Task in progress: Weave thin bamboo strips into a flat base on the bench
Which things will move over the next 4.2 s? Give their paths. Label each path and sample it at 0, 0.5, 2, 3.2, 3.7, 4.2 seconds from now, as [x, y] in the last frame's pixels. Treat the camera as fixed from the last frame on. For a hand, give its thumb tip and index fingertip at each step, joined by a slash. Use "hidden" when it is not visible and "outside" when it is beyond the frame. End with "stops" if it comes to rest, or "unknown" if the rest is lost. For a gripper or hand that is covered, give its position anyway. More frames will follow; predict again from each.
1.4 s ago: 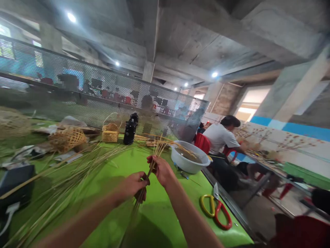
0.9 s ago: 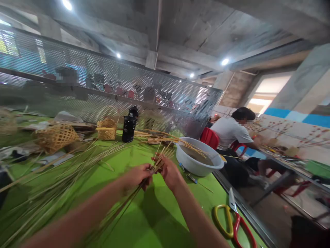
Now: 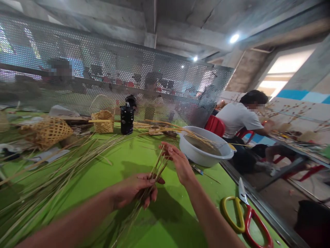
bundle of thin bamboo strips: [145, 194] [147, 194] [138, 197] [136, 200] stops
left hand: [157, 179]/[162, 184] [158, 180]/[165, 180] [152, 173]/[151, 174] [151, 175]/[150, 177] stops
right hand: [168, 147]/[163, 143] [166, 149]/[160, 145] [154, 163]/[156, 166] [154, 164]/[156, 167] [156, 165]/[157, 167] [156, 166]/[157, 167]

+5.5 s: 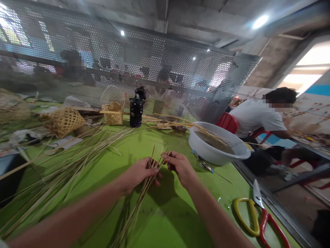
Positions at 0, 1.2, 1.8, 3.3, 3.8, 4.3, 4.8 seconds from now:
right hand: [163, 156]/[163, 158] [159, 160]/[163, 163] [161, 159]/[162, 162] [168, 151]/[164, 146] [168, 152]/[166, 155] [165, 154]/[166, 157] [162, 157]/[164, 161]

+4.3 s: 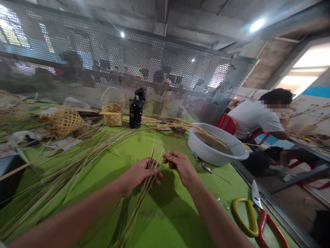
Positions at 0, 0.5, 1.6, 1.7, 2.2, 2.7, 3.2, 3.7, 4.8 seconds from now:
bundle of thin bamboo strips: [144, 193] [144, 192] [148, 194] [149, 194] stops
left hand: [163, 168]/[158, 168] [163, 171]/[159, 169] [166, 179]/[165, 172] [166, 176]/[164, 172] [162, 168]/[158, 173] [162, 169]/[158, 173] [164, 170]/[163, 173] [164, 168]/[163, 176] [162, 170]/[166, 186]
right hand: [165, 155]/[165, 158] [161, 158]/[163, 162] [159, 160]/[160, 163] [159, 161]/[161, 162] [160, 159]/[162, 162] [161, 159]/[162, 161] [161, 159]/[162, 161] [161, 159]/[161, 159] [163, 158]/[164, 158]

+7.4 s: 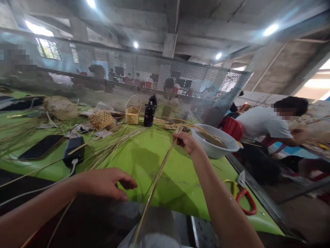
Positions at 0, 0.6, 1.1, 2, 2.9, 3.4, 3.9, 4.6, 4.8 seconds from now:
bundle of thin bamboo strips: [156, 180] [153, 172] [154, 171] [157, 167] stops
left hand: [128, 198]/[139, 188] [155, 164]/[160, 156] [155, 166]/[160, 157] [156, 166]/[160, 158] [156, 166]/[159, 159] [156, 166]/[159, 156] [155, 164]/[158, 157] stops
right hand: [172, 135]/[175, 136] [155, 141]/[159, 143] [166, 144]/[163, 143] [169, 159]/[161, 155] [168, 159]/[161, 153] [168, 159]/[160, 154] [166, 159]/[159, 155] [164, 161]/[158, 156] [164, 161]/[158, 157]

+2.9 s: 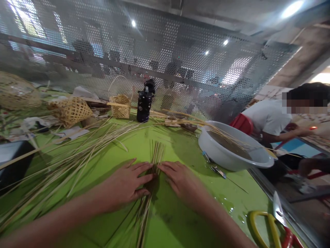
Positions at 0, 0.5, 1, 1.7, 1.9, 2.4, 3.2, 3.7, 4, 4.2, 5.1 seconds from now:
left hand: [149, 193]/[155, 177] [149, 192]/[155, 172] [147, 189]/[153, 174] [146, 187]/[152, 174] [146, 187]/[152, 174] [146, 188]/[151, 174] [144, 190]/[150, 176] [145, 189]/[150, 175] [145, 191]/[152, 175] [146, 191]/[152, 177] [143, 189]/[152, 175]
right hand: [169, 177]/[157, 167] [168, 178]/[157, 168] [165, 178]/[154, 170] [162, 181]/[152, 171] [162, 181]/[152, 173] [161, 182]/[151, 171] stops

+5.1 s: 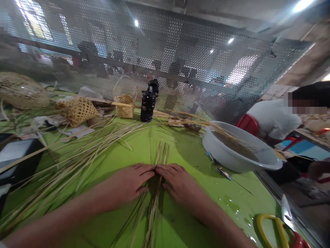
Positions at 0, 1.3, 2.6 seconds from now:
left hand: [147, 187]/[156, 174] [153, 179]/[161, 165] [154, 181]/[161, 164]

